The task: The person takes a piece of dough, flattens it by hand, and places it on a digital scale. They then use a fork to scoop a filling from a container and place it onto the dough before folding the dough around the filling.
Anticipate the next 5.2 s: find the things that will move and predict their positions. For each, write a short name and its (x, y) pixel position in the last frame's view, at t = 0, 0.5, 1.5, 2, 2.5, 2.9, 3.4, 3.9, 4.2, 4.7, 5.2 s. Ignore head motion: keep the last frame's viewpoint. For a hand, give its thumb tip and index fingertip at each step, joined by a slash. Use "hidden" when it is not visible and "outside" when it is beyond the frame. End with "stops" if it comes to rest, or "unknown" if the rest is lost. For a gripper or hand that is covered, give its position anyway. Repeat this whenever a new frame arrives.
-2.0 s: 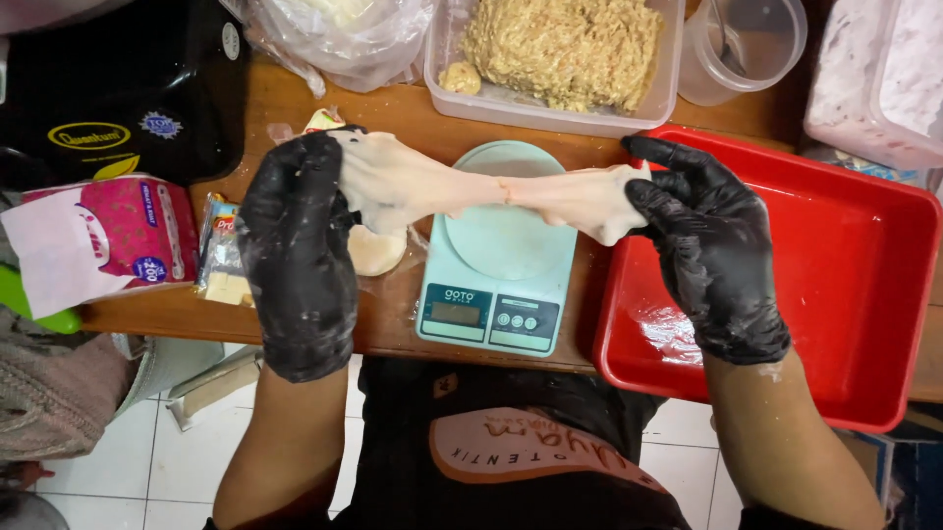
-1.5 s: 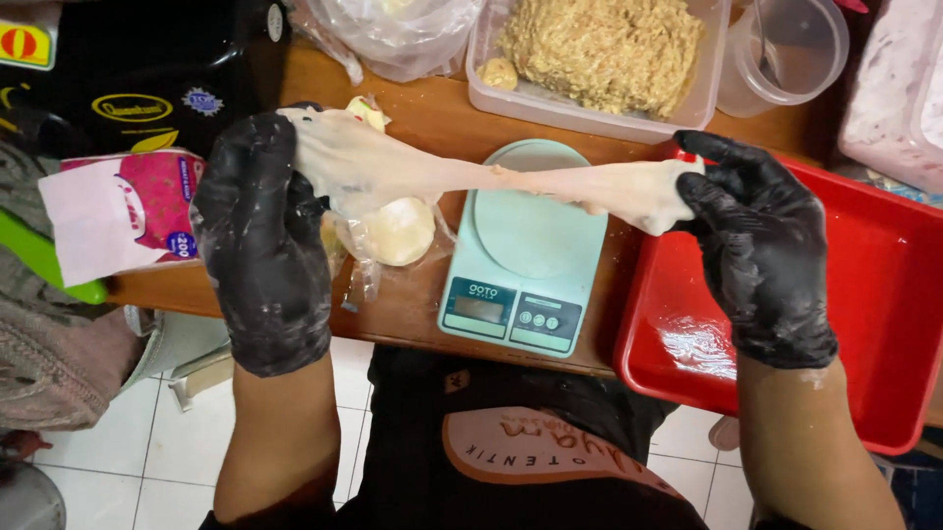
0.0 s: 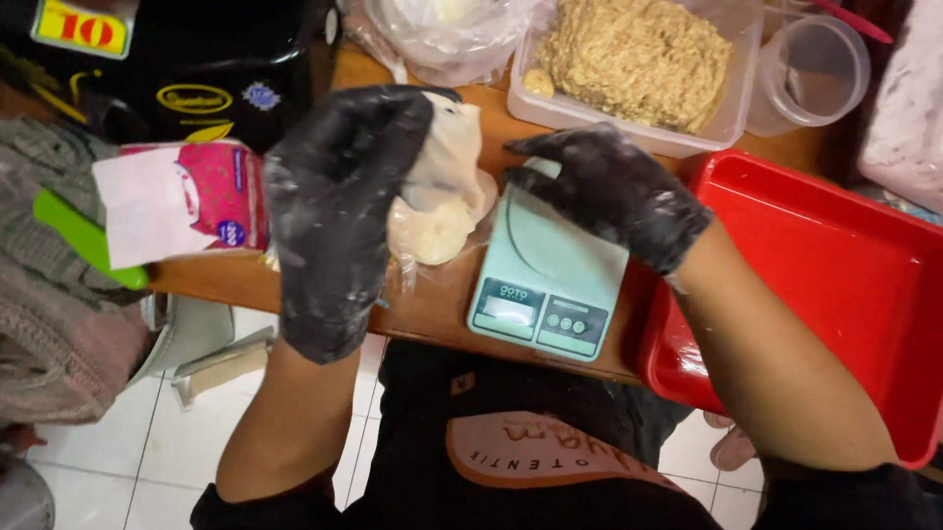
thin dough wrapper (dumpling): (446, 147) (577, 183) (591, 191) (607, 194) (609, 196) (567, 171) (591, 179) (622, 194) (649, 201) (694, 222) (690, 232)
left hand: (422, 117)/(417, 100) (580, 146)/(587, 141) (574, 142)/(636, 121) (584, 143)/(644, 99) (590, 144)/(644, 101) (536, 123)/(585, 83) (563, 129)/(615, 96) (608, 138)/(666, 109) (637, 150)/(695, 126) (698, 165)/(745, 139) (688, 196)/(723, 194)
right hand: (512, 176)/(500, 150) (595, 185)/(601, 177) (597, 286)/(574, 216) (697, 195)/(711, 165) (664, 190)/(670, 166) (688, 179)/(694, 129) (705, 151)/(693, 138) (674, 177)/(675, 155) (711, 185)/(701, 145) (744, 212)/(739, 188) (735, 208)/(740, 180)

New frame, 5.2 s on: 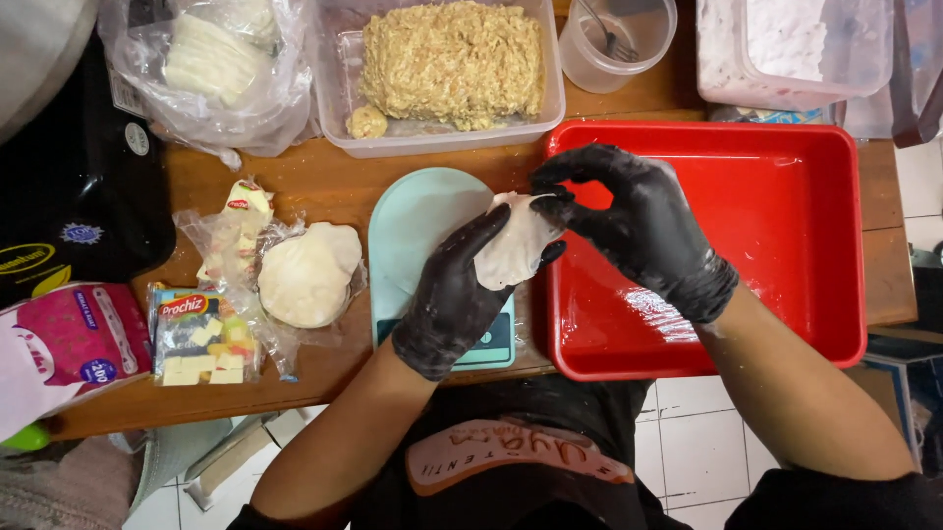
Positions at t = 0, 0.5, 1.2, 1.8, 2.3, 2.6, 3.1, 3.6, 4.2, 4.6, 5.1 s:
thin dough wrapper (dumpling): (516, 240) (509, 234) (513, 234) (534, 228) (667, 233) (649, 228) (738, 191) (757, 195) (570, 188) (368, 197) (333, 191)
metal fork: hidden hidden hidden hidden hidden hidden (883, 34) (882, 22) outside (528, 63) (481, 73)
left hand: (502, 207)/(537, 193) (494, 187)/(529, 182) (500, 187)/(541, 164) (511, 189)/(567, 157) (666, 175)/(713, 178) (640, 181)/(682, 175) (735, 148)/(775, 139) (766, 150)/(793, 143) (552, 147)/(593, 117) (321, 156)/(376, 124) (276, 157)/(329, 125)
right hand: (543, 207)/(539, 178) (557, 177)/(554, 162) (557, 233)/(563, 212) (597, 214)/(597, 179) (748, 209)/(738, 206) (837, 183)/(832, 158) (801, 116)/(836, 95) (796, 102)/(812, 106) outside (611, 79)/(595, 53) (531, 88)/(519, 93)

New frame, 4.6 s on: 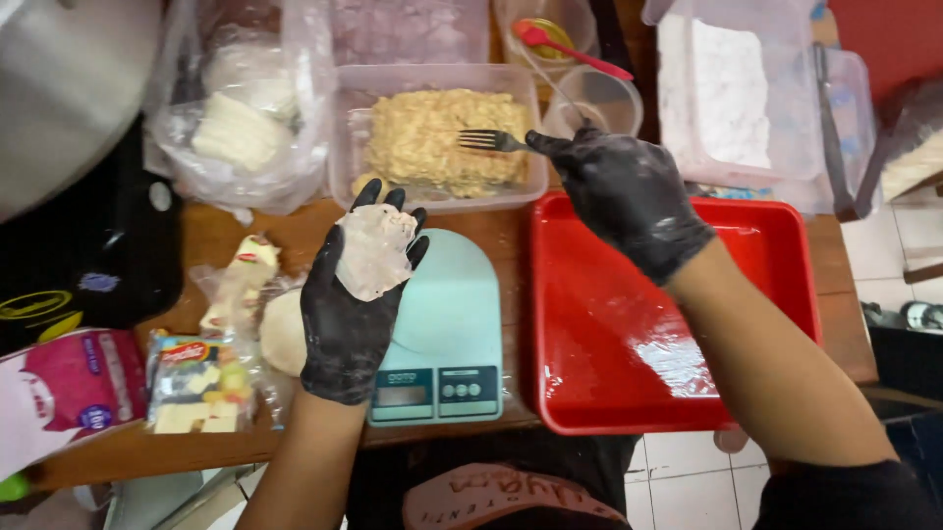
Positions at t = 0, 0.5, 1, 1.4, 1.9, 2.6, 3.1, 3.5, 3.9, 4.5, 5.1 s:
thin dough wrapper (dumpling): (374, 250) (342, 244) (332, 242) (309, 250) (299, 244) (299, 247) (297, 247) (342, 237) (411, 236) (423, 252) (437, 264)
metal fork: (519, 143) (481, 150) (459, 159) (454, 159) (391, 170) (378, 173) (393, 173) (470, 144) (463, 234) (481, 260) (489, 267)
left hand: (335, 214)/(385, 187) (294, 213)/(342, 186) (310, 211)/(352, 182) (258, 222)/(308, 194) (246, 208)/(301, 188) (250, 208)/(301, 191) (248, 211)/(297, 189) (292, 209)/(344, 177) (366, 210)/(423, 174) (373, 228)/(438, 194) (394, 231)/(461, 206)
right hand: (588, 157)/(575, 136) (521, 162)/(510, 165) (503, 169)/(477, 160) (496, 155)/(485, 153) (429, 177)/(431, 192) (404, 176)/(420, 190) (413, 180)/(411, 171) (496, 167)/(490, 147) (506, 248)/(486, 228) (530, 274)/(502, 252) (545, 273)/(520, 262)

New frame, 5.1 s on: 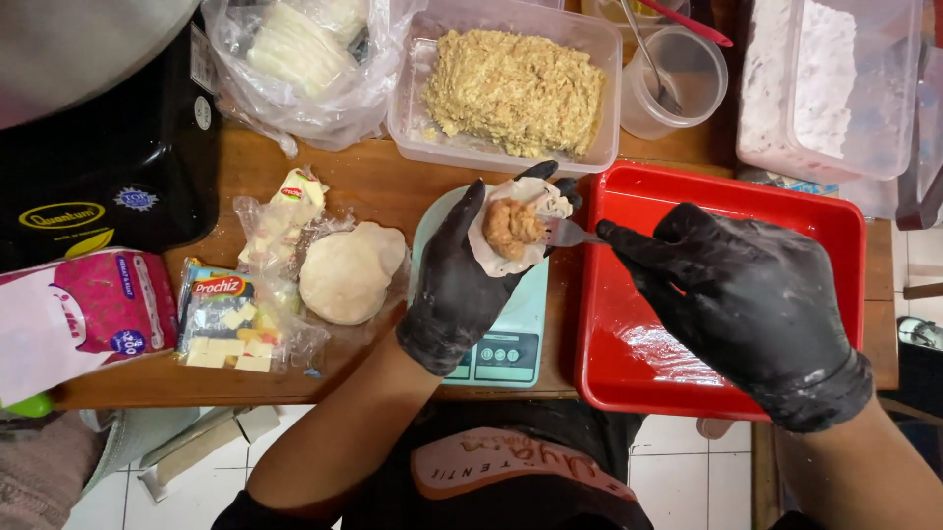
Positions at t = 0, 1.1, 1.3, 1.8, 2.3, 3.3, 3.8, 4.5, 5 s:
thin dough wrapper (dumpling): (517, 225) (527, 237) (525, 246) (526, 249) (496, 228) (498, 277) (503, 246) (550, 264) (550, 287)
metal fork: (584, 236) (606, 242) (620, 246) (598, 214) (649, 135) (641, 192) stops
left hand: (481, 184)/(548, 165) (485, 188)/(574, 169) (492, 202)/(558, 196) (489, 186)/(572, 202) (450, 182)/(527, 163) (506, 287)/(497, 230) (430, 206)/(496, 208) (500, 328)/(491, 265) (513, 344)/(463, 244)
right hand: (642, 248)/(615, 234) (685, 264)/(636, 225) (711, 271)/(661, 223) (692, 223)/(657, 202) (714, 194)/(696, 153) (506, 263)/(485, 240) (522, 210)/(515, 192) (592, 242)/(556, 221) (587, 262)/(547, 243)

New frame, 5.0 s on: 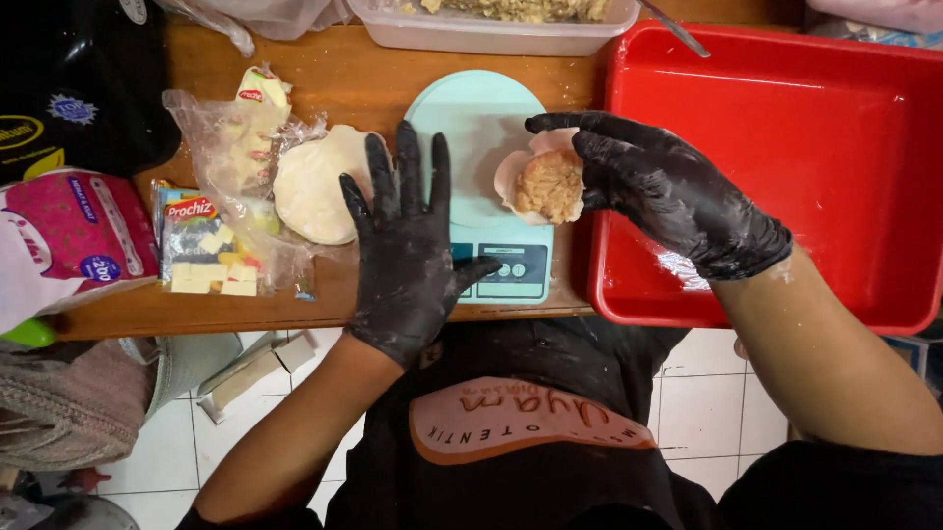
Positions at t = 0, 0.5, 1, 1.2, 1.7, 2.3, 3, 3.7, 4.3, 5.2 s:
thin dough wrapper (dumpling): (542, 181) (509, 180) (481, 160) (482, 156) (483, 158) (486, 153) (449, 150) (449, 150) (457, 148) (470, 181)
left hand: (510, 258)/(442, 141) (438, 190)/(452, 165) (430, 157)/(438, 157) (432, 154)/(438, 153) (436, 147)/(445, 159) (433, 143)/(443, 159) (379, 128)/(370, 111) (377, 136)/(372, 121) (369, 135)/(370, 123) (398, 108)/(512, 90)
right hand: (585, 143)/(539, 130) (559, 134)/(497, 117) (520, 125)/(485, 73) (513, 128)/(486, 67) (520, 135)/(490, 68) (519, 131)/(489, 63) (546, 146)/(533, 92) (530, 135)/(519, 107) (490, 110)/(482, 117) (630, 146)/(609, 123)

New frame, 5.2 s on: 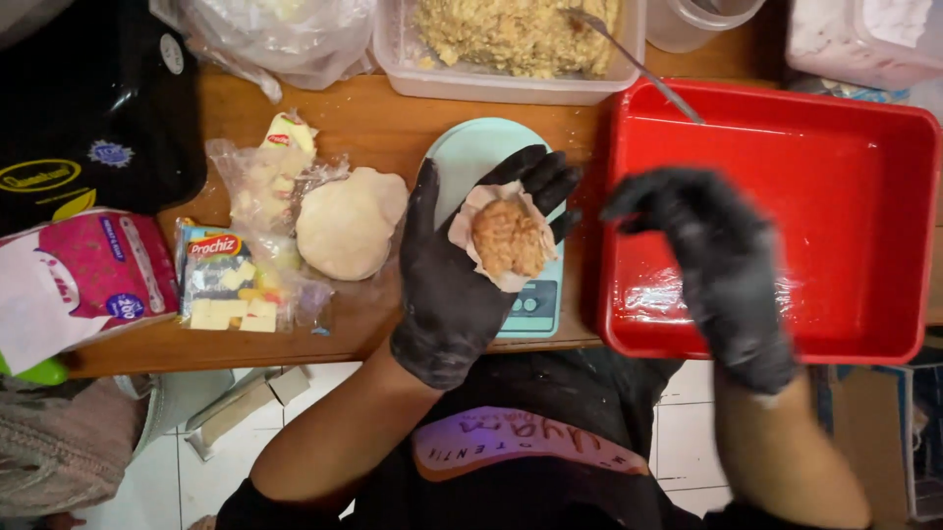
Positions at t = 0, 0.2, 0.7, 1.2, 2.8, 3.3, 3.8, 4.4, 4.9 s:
thin dough wrapper (dumpling): (504, 236) (553, 236) (558, 237) (567, 236) (604, 220) (617, 255) (641, 240) (683, 270) (711, 260)
left hand: (436, 168)/(538, 152) (479, 167)/(590, 148) (498, 184)/(577, 159) (513, 180)/(599, 161) (525, 182)/(588, 176) (576, 189)/(657, 183) (595, 183)/(679, 181) (645, 186)/(704, 179) (708, 246)/(710, 182)
right hand: (648, 204)/(627, 182) (608, 259)/(618, 236) (583, 258)/(580, 234) (590, 249)/(583, 232) (632, 234)/(640, 229) (656, 251)/(657, 244) (666, 242)/(669, 234) (681, 261)/(702, 232) (708, 259)/(726, 239)

